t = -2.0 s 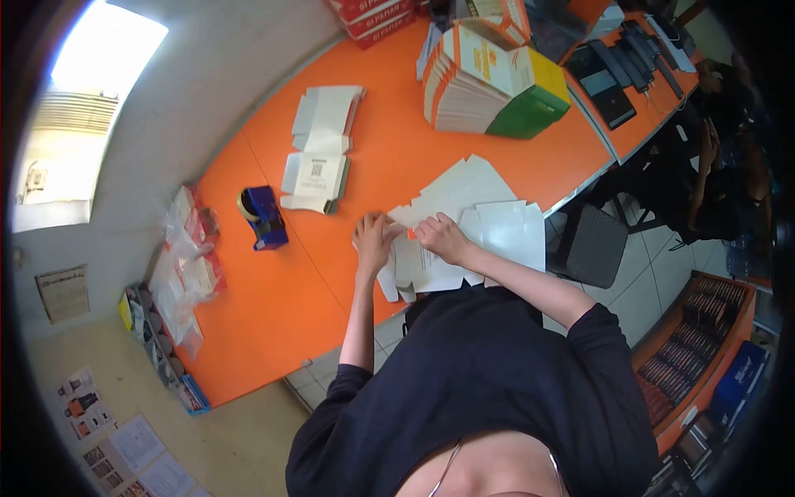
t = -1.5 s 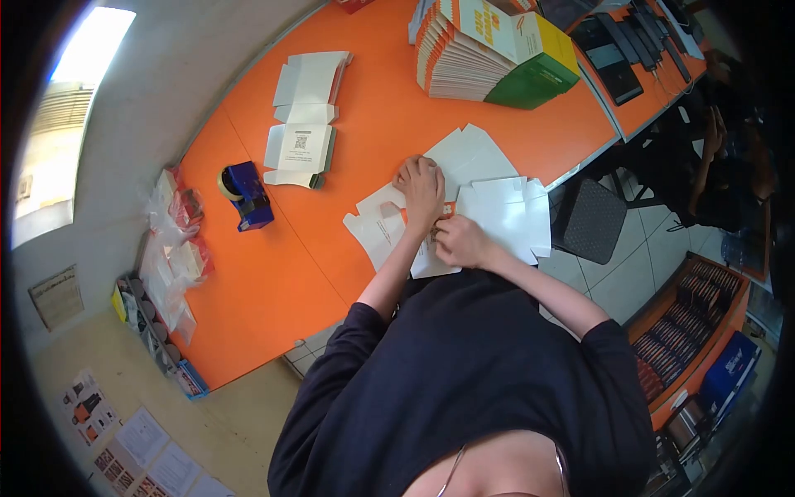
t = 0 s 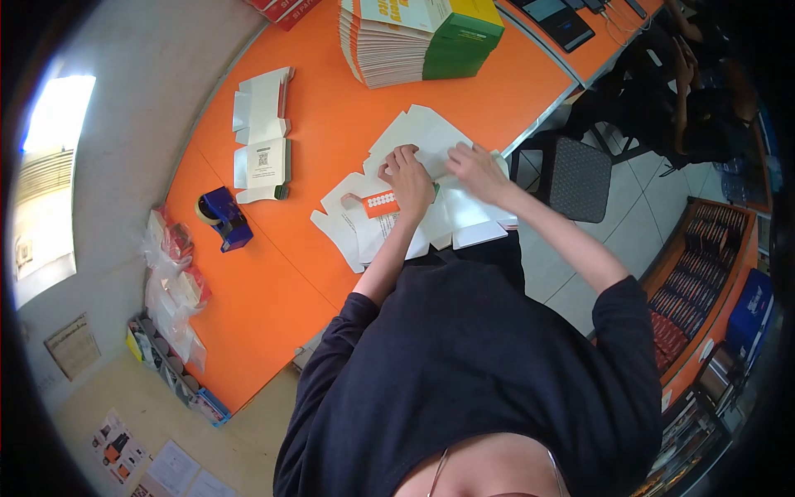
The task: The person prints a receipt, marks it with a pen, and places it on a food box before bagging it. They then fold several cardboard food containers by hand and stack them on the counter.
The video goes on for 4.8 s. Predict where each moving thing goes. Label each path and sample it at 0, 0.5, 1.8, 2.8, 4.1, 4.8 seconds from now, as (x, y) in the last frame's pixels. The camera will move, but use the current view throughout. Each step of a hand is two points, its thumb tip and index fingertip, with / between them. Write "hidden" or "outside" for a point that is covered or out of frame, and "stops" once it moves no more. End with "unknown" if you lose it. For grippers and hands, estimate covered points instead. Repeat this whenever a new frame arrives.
flat cardboard food box blank: (432, 214) (431, 219) (397, 205) (243, 138) (253, 129) (253, 129)
stack of folded green, yellow and white food boxes: (420, 37) (420, 37) (420, 37) (420, 37) (408, 23) (408, 37)
left hand: (417, 162)/(414, 148) (447, 153)/(444, 142) (408, 163)/(399, 154) (287, 42)/(265, 23) (417, 60)/(407, 31) (369, 38)/(357, 30)
right hand: (463, 176)/(456, 170) (470, 210)/(465, 194) (448, 165)/(442, 157) (498, 72)/(498, 51) (438, 25)/outside (441, 58)/outside

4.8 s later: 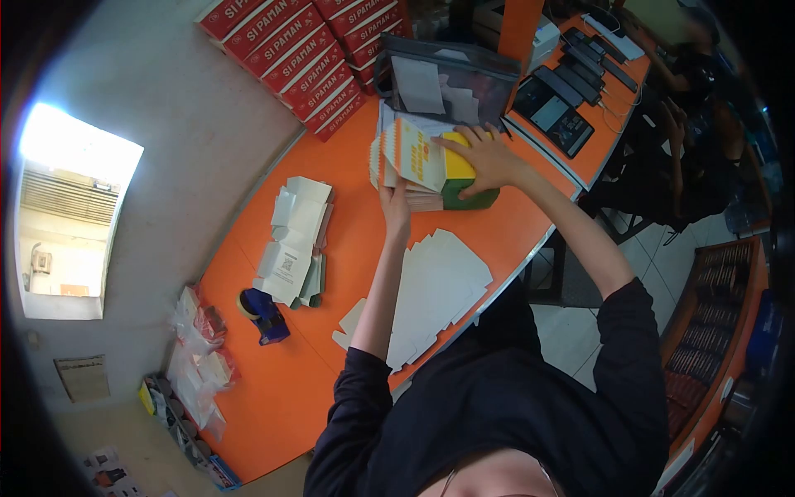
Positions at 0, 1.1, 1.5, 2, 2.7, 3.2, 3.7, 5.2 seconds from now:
left hand: (403, 172)/(391, 161) (424, 159)/(407, 140) (427, 154)/(421, 151) (428, 150)/(422, 150) (426, 153)/(421, 146) (428, 140)/(424, 126) (391, 260)/(377, 246) (382, 323)/(349, 319)
right hand: (464, 192)/(437, 138) (431, 151)/(448, 138) (426, 150)/(437, 137) (439, 134)/(444, 123) (419, 141)/(420, 116) (445, 142)/(455, 123) (488, 187)/(487, 161) (460, 277)/(471, 253)

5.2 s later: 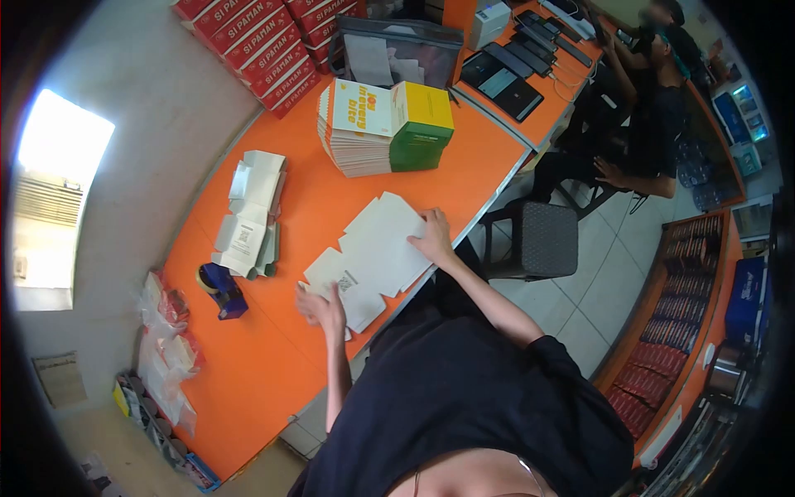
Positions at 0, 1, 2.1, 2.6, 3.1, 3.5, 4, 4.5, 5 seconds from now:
flat cardboard food box blank: (370, 258) hidden (361, 273) (347, 282) (361, 282) (364, 279) (360, 280) (355, 290) (350, 284)
left hand: (334, 283)/(302, 281) (366, 486)/(532, 483) (329, 301)/(308, 307) (306, 306)/(294, 304) (331, 308)/(313, 309) (336, 306)/(313, 312) (332, 309)/(311, 315) (316, 320)/(297, 315) (316, 318)/(304, 321)

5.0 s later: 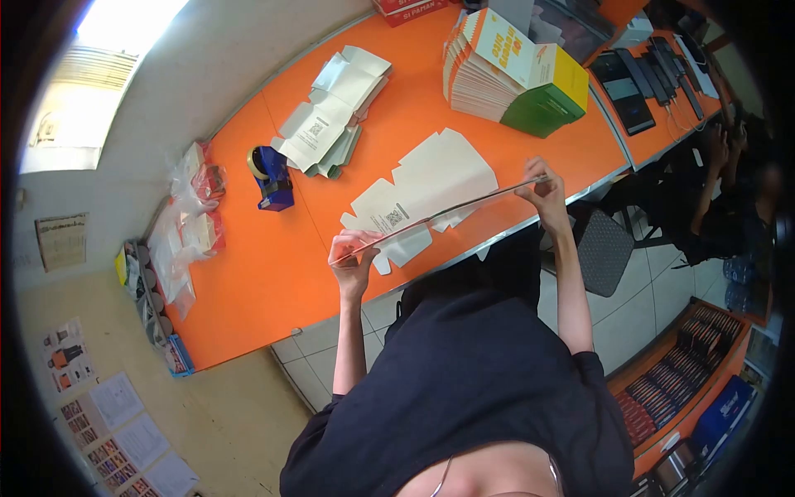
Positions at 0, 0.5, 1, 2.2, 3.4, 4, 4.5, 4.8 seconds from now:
flat cardboard food box blank: (435, 217) (436, 205) (441, 174) (464, 203) (460, 206) (478, 202) (460, 216) (461, 215)
left hand: (381, 241)/(367, 239) (386, 224)/(369, 217) (406, 215)/(406, 211) (445, 138)/(437, 125) (459, 130)/(457, 125) (460, 155)/(467, 136) (443, 233)/(457, 215) (445, 226)/(456, 211)
right hand: (512, 194)/(520, 176) (510, 198)/(511, 191) (492, 134)/(489, 111) (452, 164)/(449, 140) (441, 174)/(439, 147) (480, 157)/(477, 144) (468, 236)/(466, 224) (464, 175)/(466, 164)

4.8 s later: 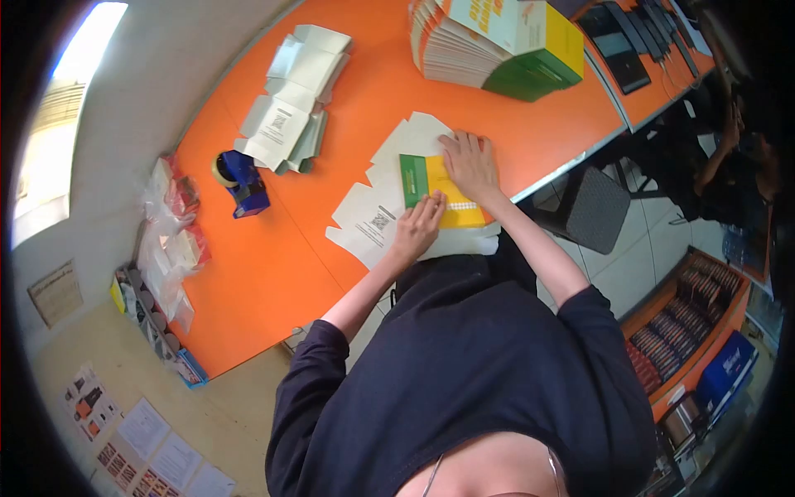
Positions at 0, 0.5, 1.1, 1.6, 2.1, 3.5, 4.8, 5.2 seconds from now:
flat cardboard food box blank: (447, 196) (424, 152) (445, 197) (451, 199) (456, 206) (500, 164) (460, 180) (462, 180)
left hand: (431, 209)/(442, 192) (351, 180)/(351, 173) (461, 228)/(464, 224) (468, 158)/(461, 147) (476, 181)/(475, 151) (408, 126)/(411, 127) (401, 181)/(403, 176) (400, 181)/(402, 176)
right hand: (447, 152)/(447, 140) (556, 142)/(503, 160) (470, 177)/(467, 158) (462, 207)/(451, 186) (480, 176)/(478, 173) (404, 69)/(399, 57) (561, 490)/outside (578, 487)/outside

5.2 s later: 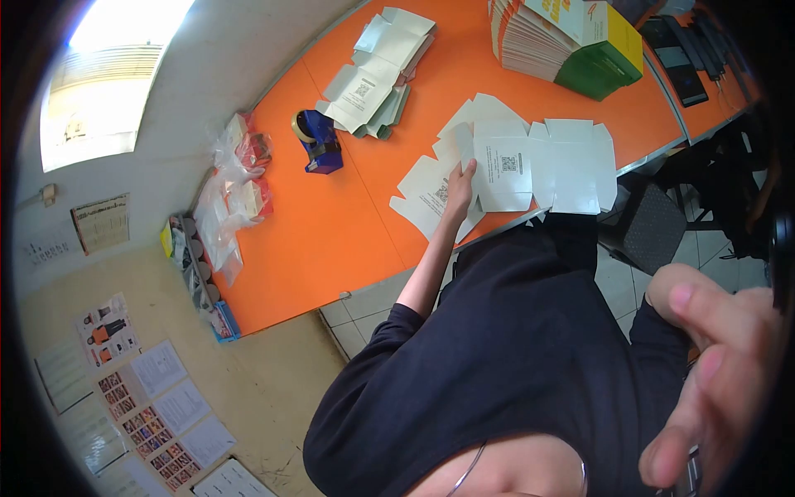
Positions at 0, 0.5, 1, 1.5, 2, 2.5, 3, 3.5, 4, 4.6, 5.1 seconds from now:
flat cardboard food box blank: (532, 165) (532, 165) (536, 165) (531, 179) (529, 178) (533, 181) (525, 187) (526, 187) (526, 193) (527, 193) (530, 199)
left hand: (474, 157)/(476, 154) (474, 157)/(475, 155) (473, 157)/(475, 157) (459, 175)/(458, 172) (464, 124)/(455, 116) (470, 156)/(466, 148) (470, 146)/(468, 139) (508, 131)/(507, 120) (504, 137)/(502, 122) (535, 130)/(526, 120) (528, 139)/(526, 121)
right hand: (661, 416)/(683, 429) (625, 305)/(646, 299) (466, 137)/(469, 122) (475, 166)/(474, 159) (494, 156)/(486, 136) (505, 151)/(497, 131) (497, 164)/(497, 162) (514, 191)/(511, 184) (530, 170)/(527, 164) (553, 167)/(551, 152) (565, 178)/(567, 176)

